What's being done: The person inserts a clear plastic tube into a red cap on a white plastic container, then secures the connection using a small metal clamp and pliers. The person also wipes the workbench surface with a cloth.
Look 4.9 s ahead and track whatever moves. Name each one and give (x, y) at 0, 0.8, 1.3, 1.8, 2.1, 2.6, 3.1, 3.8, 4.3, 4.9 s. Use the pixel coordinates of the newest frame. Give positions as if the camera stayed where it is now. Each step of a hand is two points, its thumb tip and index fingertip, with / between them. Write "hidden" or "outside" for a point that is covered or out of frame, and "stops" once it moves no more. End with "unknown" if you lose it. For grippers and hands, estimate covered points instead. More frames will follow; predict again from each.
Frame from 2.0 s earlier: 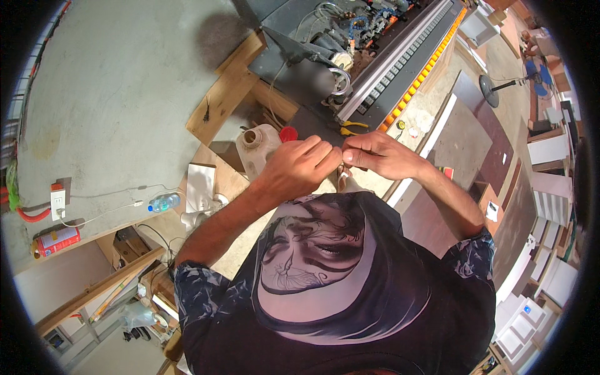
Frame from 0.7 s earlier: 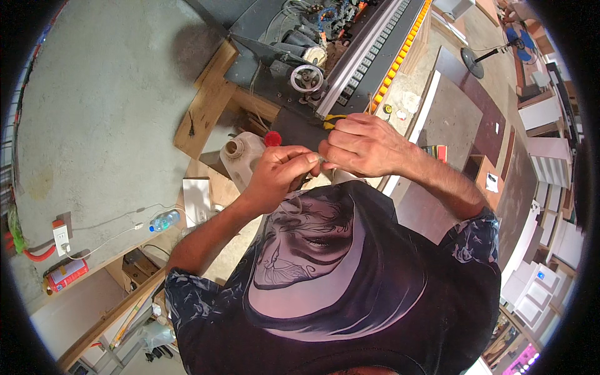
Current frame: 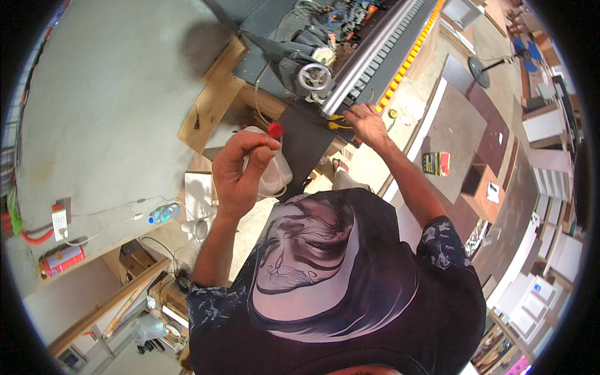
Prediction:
long clear plastic tube: (283, 184) (283, 192) (279, 202) (287, 183) (288, 190) (294, 189) (301, 187) (283, 155) hidden hidden
left hand: (267, 151)/(269, 146) (221, 177)/(234, 164) (217, 177)/(229, 178) (223, 173)/(231, 169) (224, 191)/(234, 182) (235, 184)/(237, 177) (267, 203)/(260, 191) (273, 203)/(268, 201) (295, 213)/(297, 223) (363, 173)/(355, 159)
right hand: (353, 124)/(347, 115) (360, 118)/(351, 104) (359, 123)/(358, 102) (385, 142)/(385, 132) (371, 141)/(369, 136) (366, 169)/(364, 160) (382, 221)/(384, 211) (413, 225)/(415, 217) (414, 245)/(413, 245) (400, 253)/(397, 254)

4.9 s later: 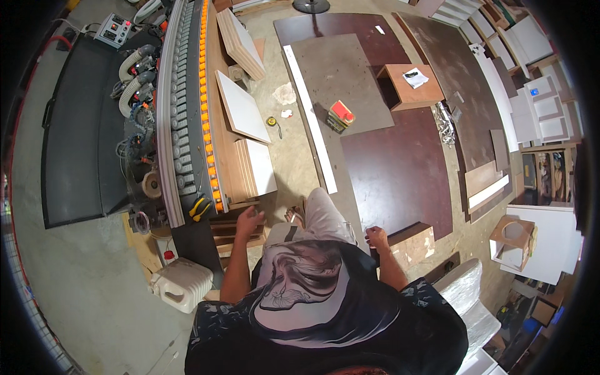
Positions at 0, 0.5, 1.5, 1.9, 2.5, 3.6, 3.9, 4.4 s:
long clear plastic tube: hidden hidden hidden hidden (218, 262) (194, 273) (196, 271) (176, 277)
white cloth rag: (284, 94) (284, 94) (284, 113) (272, 166) (265, 210) (170, 203) (187, 255) (188, 170)
left hand: (263, 214)/(253, 206) (313, 136)/(313, 135) (286, 134)/(286, 138) (279, 167)/(270, 171) (217, 281)/(220, 277) (205, 261)/(205, 260) (201, 251)/(198, 251) (180, 268)/(175, 264)
right hand: (366, 230)/(366, 232) (326, 150)/(329, 157) (294, 119)/(292, 122) (278, 176)/(278, 184) (244, 186)/(250, 200) (166, 190)/(169, 189) (183, 242)/(182, 241) (183, 141)/(187, 143)

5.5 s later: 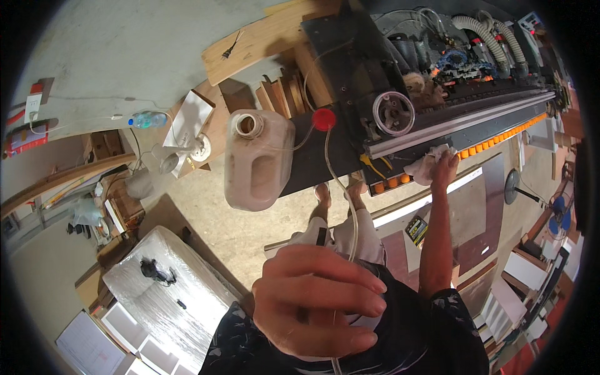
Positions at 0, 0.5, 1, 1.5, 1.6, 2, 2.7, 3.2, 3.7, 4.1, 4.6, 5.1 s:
long clear plastic tube: (348, 197) (350, 205) (339, 207) (340, 194) (342, 190) (337, 206) (331, 216) (353, 207) (338, 206) (339, 192) (360, 176) (352, 165)
white cloth rag: (426, 166) (426, 166) (436, 156) (445, 155) (445, 155) (441, 158) (450, 153) (446, 153) (442, 161) (453, 147) (482, 127) (522, 102)
left hand: (368, 342)/(365, 336) (381, 358)/(380, 347) (381, 362)/(381, 349) (349, 328)/(347, 305) (345, 317)/(336, 289) (326, 277)/(327, 237) (327, 273)/(330, 234) (317, 275)/(319, 235) (295, 278)/(295, 237) (297, 261)/(298, 222) (329, 253)/(324, 214) (313, 238)/(312, 198)
right hand: (447, 151)/(446, 153) (446, 150)/(447, 153) (452, 141)/(463, 145) (474, 135)/(483, 136) (478, 132)/(486, 134) (445, 142)/(451, 139) (431, 155)/(436, 149) (435, 152)/(439, 147) (461, 111)/(460, 115) (443, 158)/(449, 145) (462, 135)/(472, 122) (517, 108)/(518, 112)

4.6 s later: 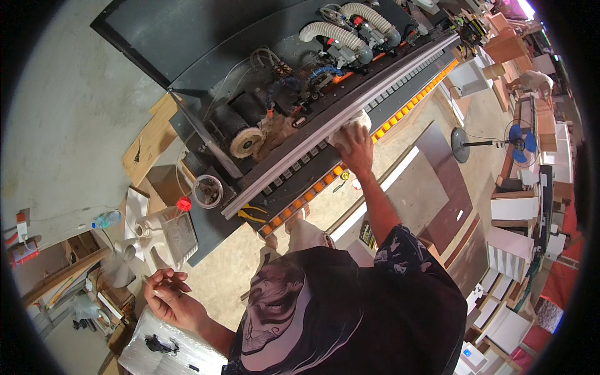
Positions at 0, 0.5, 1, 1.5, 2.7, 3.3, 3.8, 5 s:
long clear plastic tube: (172, 251) (166, 247) (170, 260) (164, 264) (148, 261) (153, 264) (156, 260) (154, 254)
white cloth rag: (351, 128) (365, 84) (313, 93) (321, 95) (332, 101) (326, 100) (329, 101) (330, 103)
left hand: (156, 292)/(159, 275) (148, 287)/(150, 269) (150, 305)/(151, 287) (147, 310)/(147, 293) (166, 330)/(161, 333) (171, 333)/(166, 336) (177, 331)/(168, 336) (171, 322)/(164, 326)
right hand: (342, 143)/(347, 126) (375, 89)/(380, 91) (317, 100)/(323, 97) (332, 91)/(339, 88) (337, 105)/(339, 98) (336, 105)/(337, 96) (333, 97)/(335, 90) (338, 104)/(339, 96)

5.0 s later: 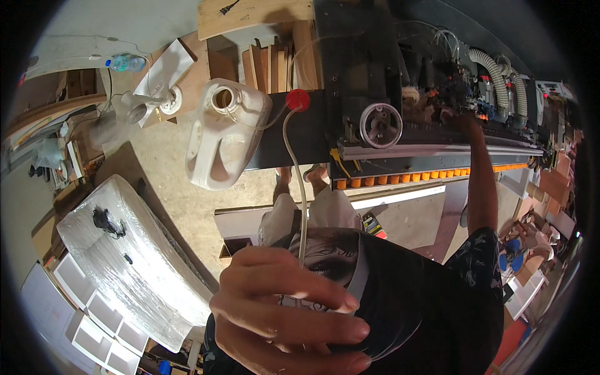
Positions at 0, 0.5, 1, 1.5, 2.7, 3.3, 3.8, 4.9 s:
long clear plastic tube: (301, 183) (308, 182) (314, 182) (305, 175) (303, 168) (303, 176) (303, 175) (302, 180)
white cloth rag: (448, 115) (450, 112) (445, 109) (447, 114) (455, 118) (453, 117) (448, 110) (441, 103)
left hand: (351, 350)/(354, 365) (368, 344)/(369, 355) (362, 342)/(367, 358) (359, 341)/(364, 356) (349, 341)/(355, 361) (345, 344)/(349, 357) (358, 341)/(363, 357) (355, 336)/(363, 351)

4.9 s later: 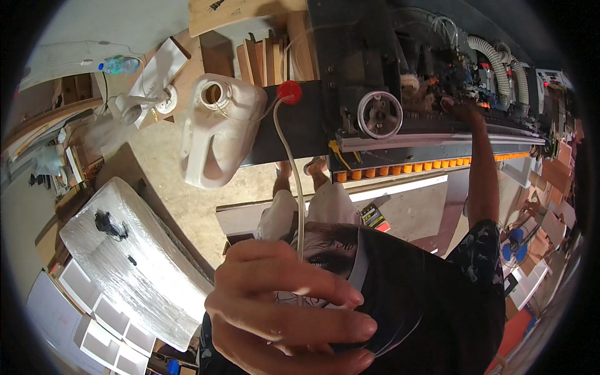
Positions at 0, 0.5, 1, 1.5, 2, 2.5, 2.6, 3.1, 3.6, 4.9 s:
long clear plastic tube: (297, 176) (301, 167) (289, 164) (291, 172) (289, 176) (290, 176) (288, 177) (284, 187) (258, 210) (228, 255)
white cloth rag: (447, 102) (454, 116) (456, 114) (454, 111) (455, 111) (455, 111) (455, 110) (457, 111) (468, 128) hidden
short thin tube with grey metal fitting: hidden hidden hidden hidden hidden hidden hidden hidden (390, 208) (281, 270)
left hand: (347, 350)/(354, 367) (344, 346)/(349, 360) (340, 344)/(344, 360) (341, 352)/(343, 368) (333, 349)/(337, 368) (324, 358)/(326, 369) (331, 357)/(335, 368) (318, 355)/(320, 373) (283, 344)/(282, 336) (275, 269)/(291, 246)
right hand: (455, 110)/(458, 102) (458, 118)/(465, 109) (459, 120)/(454, 110) (451, 116)/(456, 115) (457, 117)/(453, 110) (460, 111)/(458, 102) (457, 112)/(456, 104) (459, 110)/(463, 105) (428, 160)/(437, 153) (289, 272)/(284, 256)

